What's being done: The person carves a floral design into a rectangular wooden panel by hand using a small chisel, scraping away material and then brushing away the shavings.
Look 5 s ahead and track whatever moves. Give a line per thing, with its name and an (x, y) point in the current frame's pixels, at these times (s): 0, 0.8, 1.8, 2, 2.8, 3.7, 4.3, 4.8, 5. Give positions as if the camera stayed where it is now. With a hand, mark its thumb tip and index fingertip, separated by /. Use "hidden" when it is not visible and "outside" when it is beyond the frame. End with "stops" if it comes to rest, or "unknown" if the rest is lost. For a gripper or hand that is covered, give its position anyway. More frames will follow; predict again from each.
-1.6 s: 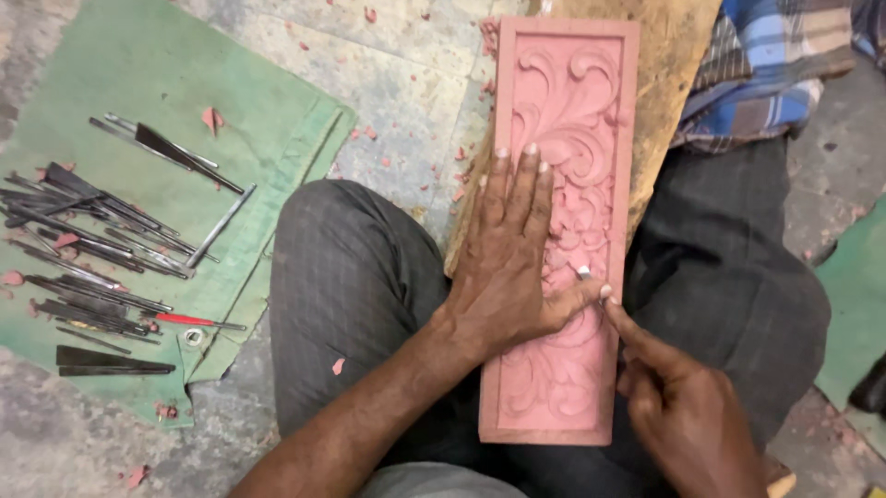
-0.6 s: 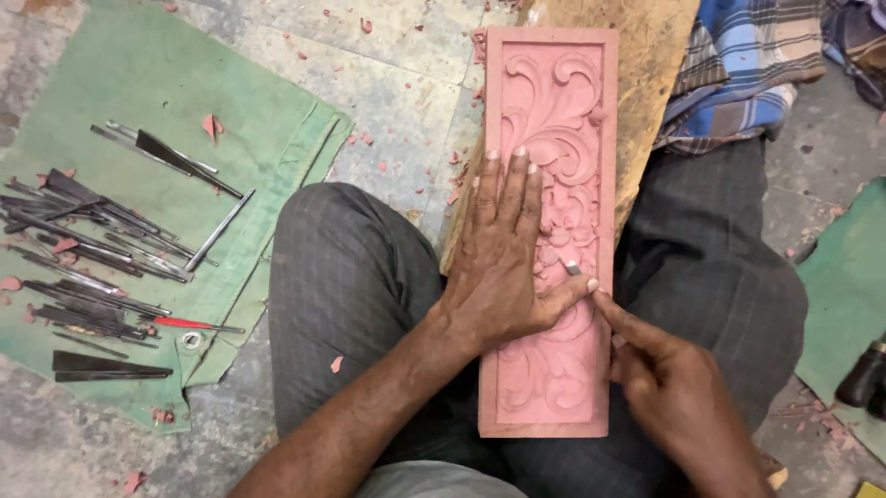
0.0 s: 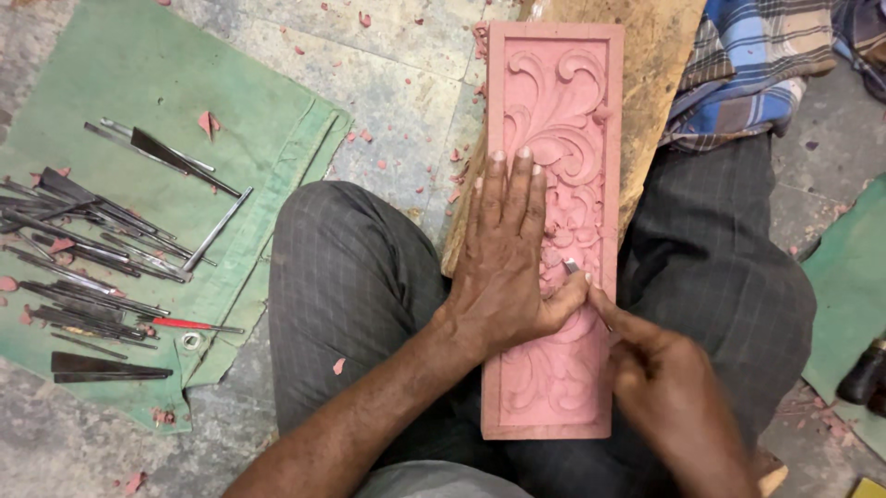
small steel chisel with dark handle: (579, 274) (586, 280) (583, 276) (580, 275) (587, 274) (601, 266) (583, 271) (588, 277) (588, 278)
right hand: (617, 349)/(597, 292) (629, 360)/(609, 301) (625, 351)/(603, 297) (632, 354)/(602, 295) (621, 355)/(606, 292) (625, 355)/(625, 286) (627, 355)/(596, 288) (629, 358)/(602, 290) (628, 363)/(605, 291)

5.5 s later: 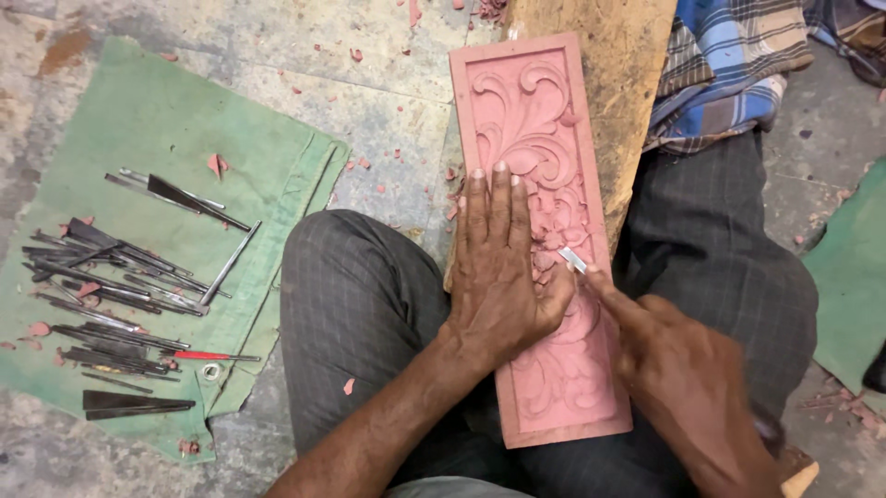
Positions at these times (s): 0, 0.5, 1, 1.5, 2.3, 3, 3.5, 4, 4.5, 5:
pink carved wooden panel: (541, 241) (535, 240) (536, 244) (558, 249) (606, 241) (606, 241) (606, 241) (606, 241) (559, 254) (520, 213)
small steel chisel with dark handle: (579, 264) (583, 270) (627, 220) (587, 262) (781, 284) (780, 285) (771, 287) (763, 289) (778, 296) (776, 282)
left hand: (562, 268)/(512, 179) (575, 276)/(511, 179) (559, 284)/(502, 166) (585, 303)/(530, 158) (532, 250)/(471, 158) (535, 261)/(491, 181) (588, 298)/(588, 196) (523, 223)/(510, 132) (495, 129)/(446, 103) (383, 151)/(380, 150)
right hand: (632, 331)/(594, 274) (638, 345)/(603, 288) (680, 318)/(647, 236) (645, 318)/(607, 266) (772, 352)/(788, 314) (767, 347)/(779, 315) (742, 342)/(751, 322) (746, 345)/(762, 319) (747, 348)/(754, 319) (755, 353)/(762, 313)

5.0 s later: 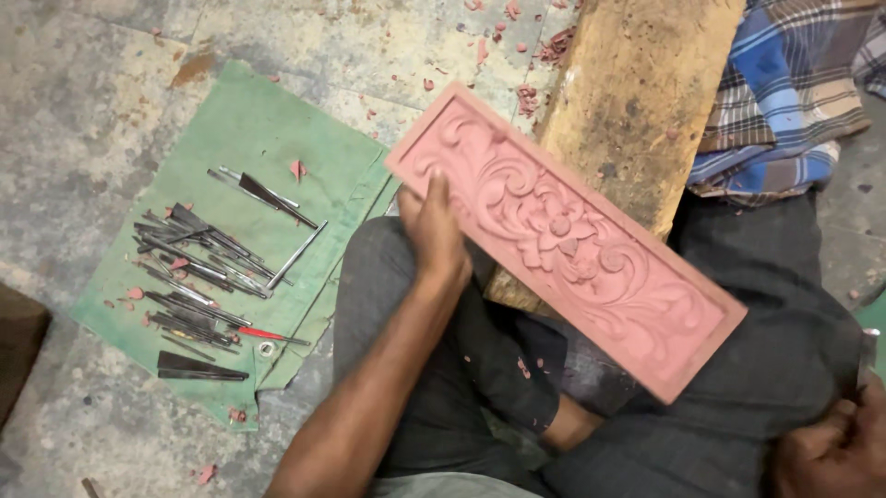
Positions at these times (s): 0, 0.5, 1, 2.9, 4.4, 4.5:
pink carved wooden panel: (562, 239) (539, 265) (521, 266) (522, 189) hidden hidden
small steel chisel with dark handle: (869, 354) hidden hidden hidden outside (882, 380)
left hand: (440, 171)/(439, 171) (414, 285)/(425, 295) (496, 362)/(472, 269) (567, 316)/(566, 270) unknown
right hand: (837, 435)/(848, 387) (775, 409)/(780, 372) (669, 382)/(672, 350) (534, 311)/(531, 281) (880, 461)/outside (866, 461)/outside

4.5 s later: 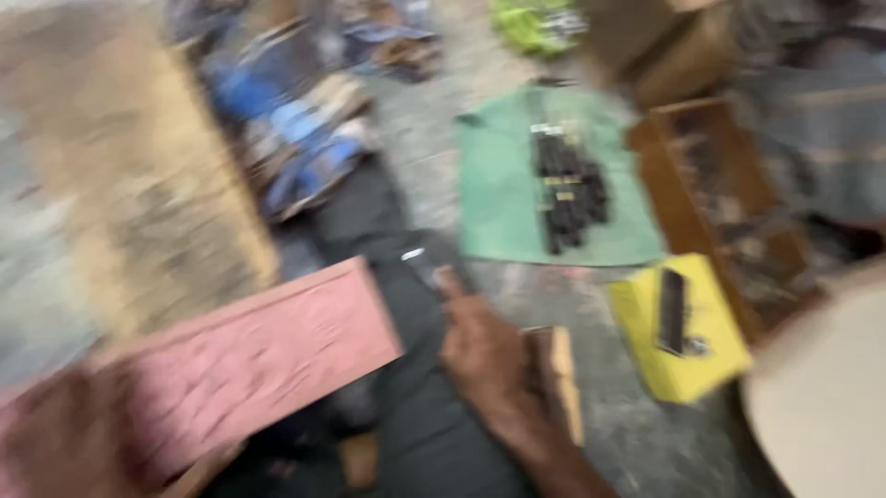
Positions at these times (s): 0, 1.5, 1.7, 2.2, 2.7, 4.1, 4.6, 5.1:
small steel chisel with dark handle: (426, 270) (254, 396) (251, 396) (250, 398) (236, 399) (260, 387) (240, 395) (233, 392)
right hand: (461, 318)/(449, 271) (336, 424)/(271, 402) (331, 423)/(269, 403) (328, 424)/(264, 403) (315, 433)/(249, 410) (339, 400)/(280, 384) (319, 421)/(257, 405) (309, 435)/(249, 401)

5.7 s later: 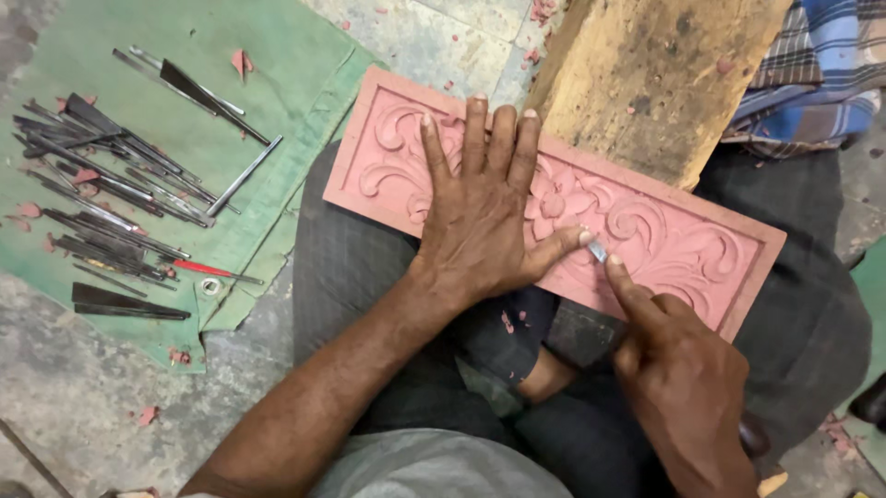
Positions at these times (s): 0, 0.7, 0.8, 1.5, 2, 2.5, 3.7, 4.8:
small steel chisel with dark handle: (598, 252) (580, 241) (581, 246) (610, 251) (589, 259) (592, 258) (618, 237) (578, 251)
left hand: (587, 246)/(522, 115) (582, 256)/(527, 121) (580, 252)/(524, 121) (590, 274)/(524, 121) (590, 275)/(524, 117) (591, 272)/(522, 115) (572, 222)/(530, 113) (584, 263)/(530, 115)
right hand: (638, 333)/(612, 266) (600, 339)/(591, 269) (597, 341)/(594, 270) (673, 336)/(641, 260) (662, 340)/(621, 284) (660, 323)/(629, 282) (659, 332)/(643, 250) (613, 337)/(595, 279)

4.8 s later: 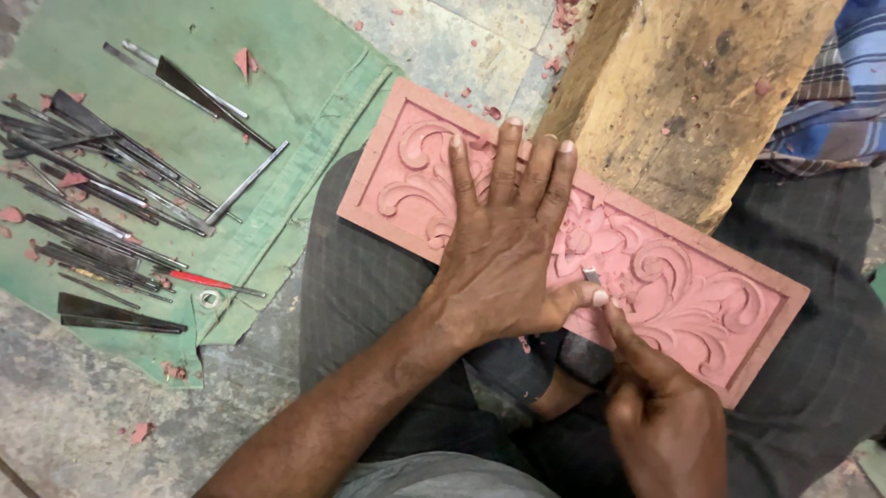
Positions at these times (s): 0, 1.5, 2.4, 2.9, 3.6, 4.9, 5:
small steel chisel with dark handle: (595, 282) (592, 264) (605, 276) (606, 265) (605, 256) (603, 265) (635, 253)
left hand: (605, 302)/(557, 143) (602, 278)/(562, 146) (613, 298)/(553, 144) (606, 277)/(555, 141) (607, 272)/(556, 141) (601, 284)/(559, 140) (603, 294)/(556, 141)
right hand: (629, 376)/(612, 314) (620, 365)/(608, 289) (653, 361)/(625, 300) (633, 366)/(620, 287) (631, 363)/(625, 281) (650, 357)/(629, 280) (670, 362)/(647, 281)

